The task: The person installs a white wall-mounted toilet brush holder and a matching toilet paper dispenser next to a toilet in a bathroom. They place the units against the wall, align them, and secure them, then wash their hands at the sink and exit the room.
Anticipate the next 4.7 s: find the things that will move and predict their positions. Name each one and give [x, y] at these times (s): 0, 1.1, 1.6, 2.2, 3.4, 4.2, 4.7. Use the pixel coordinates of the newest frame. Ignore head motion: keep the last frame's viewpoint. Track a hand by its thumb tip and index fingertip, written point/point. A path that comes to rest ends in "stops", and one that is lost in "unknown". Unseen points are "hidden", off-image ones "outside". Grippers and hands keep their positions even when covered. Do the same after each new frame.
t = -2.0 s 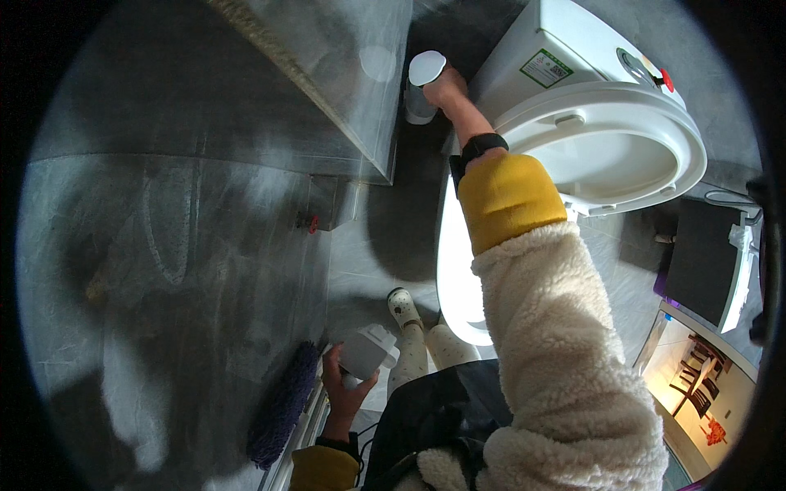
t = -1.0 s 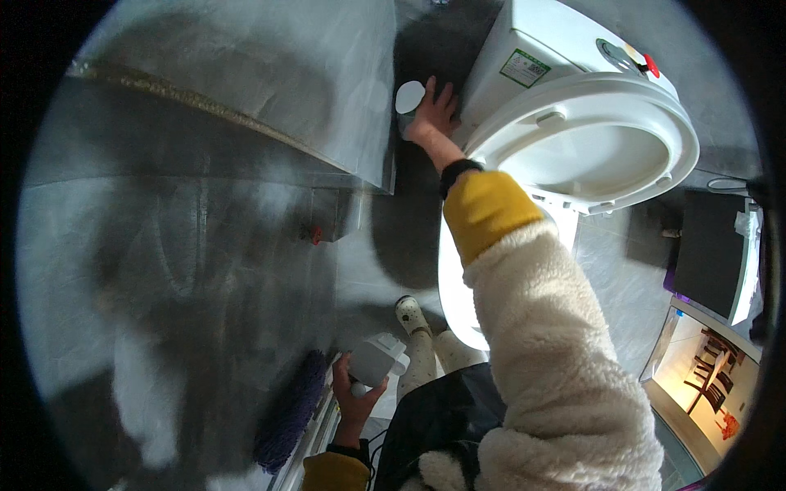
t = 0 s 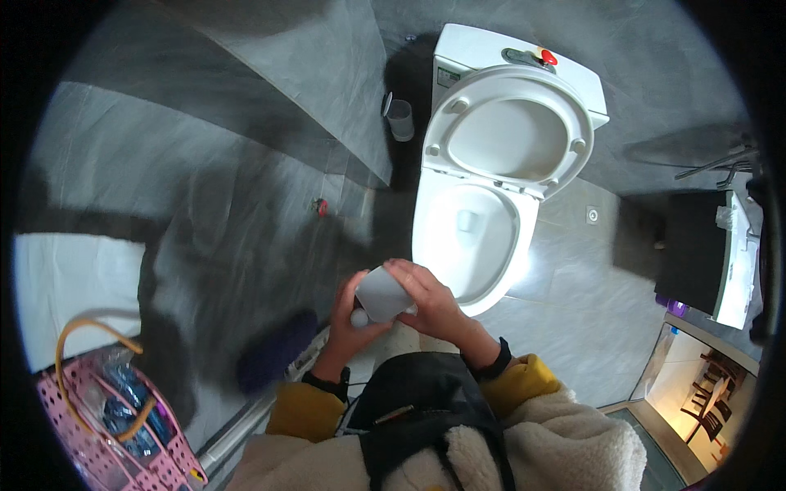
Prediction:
white plastic toilet brush holder: [383, 295] [311, 209] [308, 187] [312, 182] stops
toilet brush wand with green tip: [359, 318] [311, 327] [302, 351] [308, 356] [318, 351] [320, 359] [323, 358]
left hand: [391, 319]/[368, 275] [335, 316]/[306, 285] [316, 340]/[298, 320] [321, 347]/[306, 329] [332, 343]/[320, 325] [334, 350]/[323, 334] [336, 351]/[325, 334]
right hand: [398, 313]/[387, 264] [358, 223]/[365, 182] [339, 197]/[340, 165] [333, 198]/[344, 170] [308, 190]/[339, 170] [330, 189]/[310, 172] [314, 197]/[332, 167]

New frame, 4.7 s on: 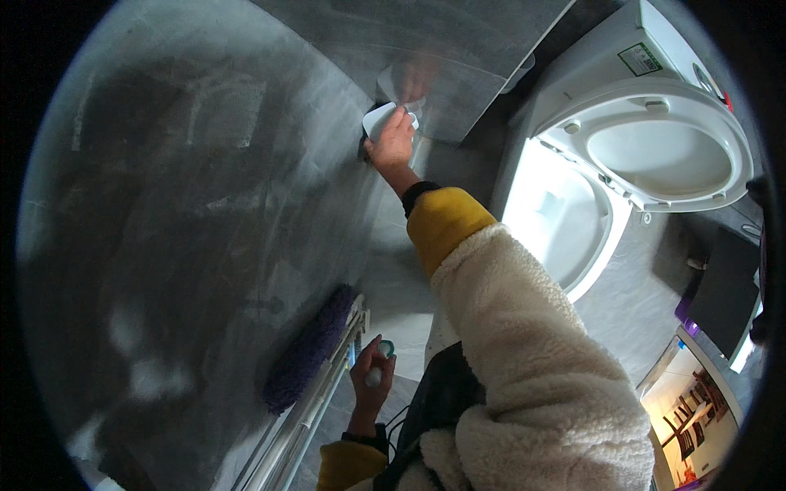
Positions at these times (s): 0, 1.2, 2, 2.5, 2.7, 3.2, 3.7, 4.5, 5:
white plastic toilet brush holder: [386, 123] [384, 134] [405, 134] [401, 128] [403, 133] [431, 346] outside hidden hidden
toilet brush wand with green tip: [377, 368] [390, 366] [480, 279] [474, 308] [475, 303] [493, 329] [496, 354] [501, 414] [477, 411]
left hand: [394, 359]/[381, 337] [408, 354]/[398, 333] [463, 315]/[464, 263] [405, 131]/[368, 125] [402, 140]/[369, 124] [425, 352]/[388, 327] outside unknown
right hand: [369, 144]/[402, 107] [401, 158]/[409, 116] [481, 295]/[469, 301] [476, 329]/[470, 334] [476, 330]/[469, 332] [502, 353]/[501, 350] [457, 400]/[458, 381] [439, 435]/[447, 417] [439, 424]/[451, 410]

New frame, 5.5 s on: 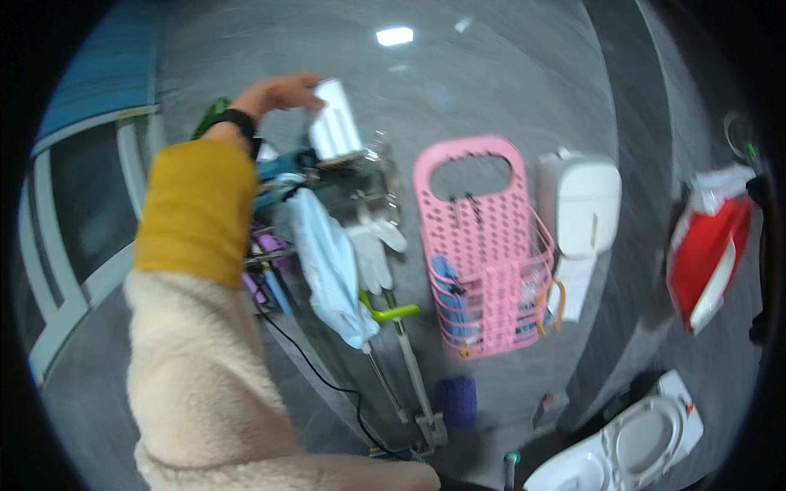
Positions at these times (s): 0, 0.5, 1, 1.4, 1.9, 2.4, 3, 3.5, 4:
toilet brush wand with green tip: [510, 473] [519, 479] [515, 474] [512, 470] outside outside [594, 463] [641, 391] [640, 386]
left hand: [324, 103]/[324, 81] [329, 112]/[342, 77] [56, 272]/[47, 224] unknown
right hand: [505, 474]/[505, 483] [510, 476]/[510, 480] [493, 451]/[495, 459] [501, 470]/[502, 479] outside outside [595, 487]/[603, 479] [645, 402]/[647, 398] [648, 387]/[650, 384]

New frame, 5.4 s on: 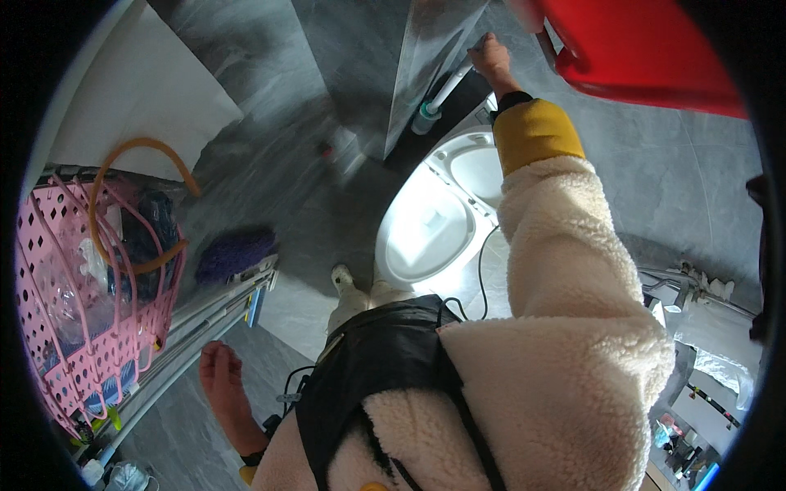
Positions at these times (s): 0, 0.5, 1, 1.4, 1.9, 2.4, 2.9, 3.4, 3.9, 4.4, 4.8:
left hand: [220, 350]/[219, 343] [228, 342]/[228, 338] [235, 341]/[236, 338] [239, 328]/[239, 326] [244, 343]/[243, 336] [238, 372]/[235, 361] [237, 413]/[234, 403] [229, 427]/[228, 419] [263, 438]/[261, 432] [325, 434]/[321, 423] [467, 421]/[466, 410]
right hand: [469, 49]/[485, 42] [467, 46]/[479, 47] [462, 42]/[476, 36] [454, 90]/[455, 102] [461, 299]/[463, 303] [480, 294]/[479, 291] [472, 365]/[472, 363] [479, 371]/[479, 367] [482, 390]/[482, 385] [486, 410]/[487, 405] [492, 425]/[488, 424]

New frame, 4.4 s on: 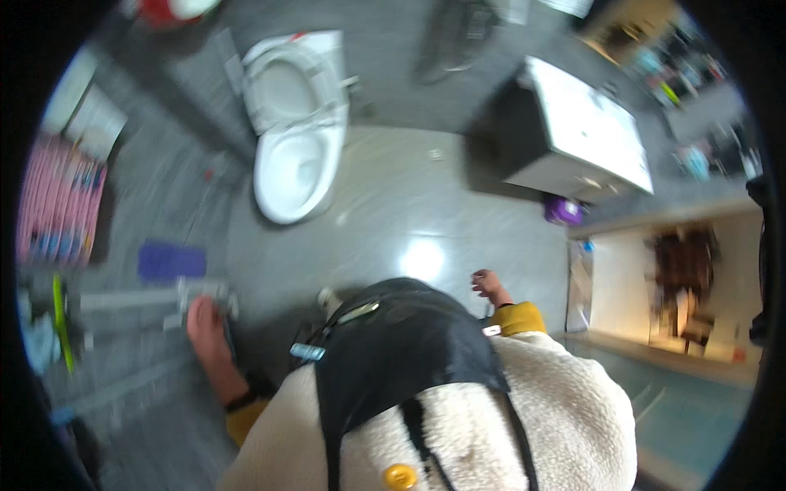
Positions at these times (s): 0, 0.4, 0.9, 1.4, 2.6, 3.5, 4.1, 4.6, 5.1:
clear adhesive mounting plate with printed text: hidden [559, 109] [559, 109] [545, 111] [575, 113] [254, 197] [133, 191] [130, 181] [64, 116]
left hand: [204, 302]/[204, 296] [298, 186]/[295, 181] [485, 109]/[480, 107] [545, 125]/[533, 107] [556, 116]/[551, 109] [119, 297]/[105, 297] unknown
right hand: [472, 278]/[471, 276] [504, 299]/[500, 302] [550, 248]/[550, 250] [588, 224]/[588, 223] [571, 115]/[569, 117] [268, 186]/[272, 190] [156, 184]/[157, 185] [153, 171]/[156, 173] [87, 109]/[89, 109]

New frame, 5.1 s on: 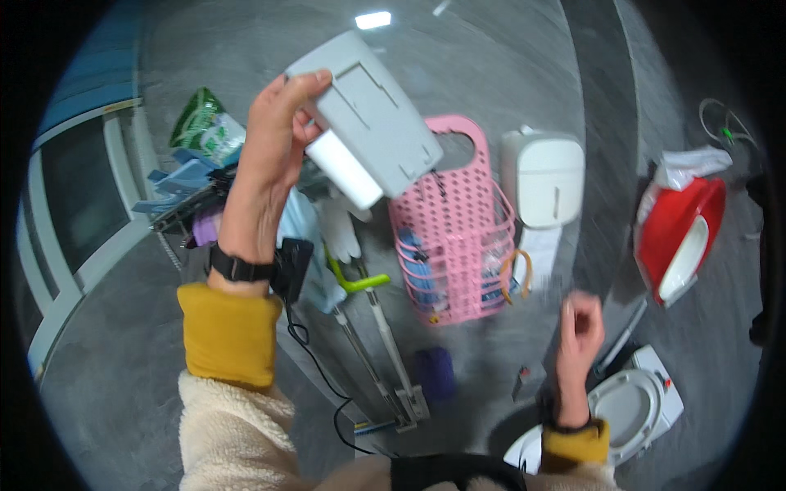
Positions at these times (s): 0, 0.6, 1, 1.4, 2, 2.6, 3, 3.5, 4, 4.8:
white plastic toilet brush holder: [366, 119] [488, 222] [514, 227] [513, 236] [508, 241] [497, 241] [525, 255] [542, 263] [527, 267] [516, 296]
clear adhesive mounting plate with printed text: [556, 293] [533, 232] [537, 264] [532, 277] [536, 279] [542, 294] [578, 293] [555, 305] [547, 303] [532, 313]
left hand: [318, 81]/[328, 75] [482, 181]/[464, 157] [494, 182]/[490, 165] [495, 192]/[485, 169] [488, 195]/[474, 171] [470, 193]/[457, 173] [546, 238]/[504, 182] [567, 260]/[532, 200] [540, 252]/[510, 205] [507, 265]/[511, 238]
right hand: [566, 309]/[567, 315] [522, 273]/[538, 269] [523, 297]/[559, 259] [521, 306]/[558, 275] [520, 313]/[562, 282] [535, 324]/[554, 285] [585, 323]/[566, 287] [532, 330]/[573, 293] [525, 327]/[560, 295] [509, 341]/[542, 302]

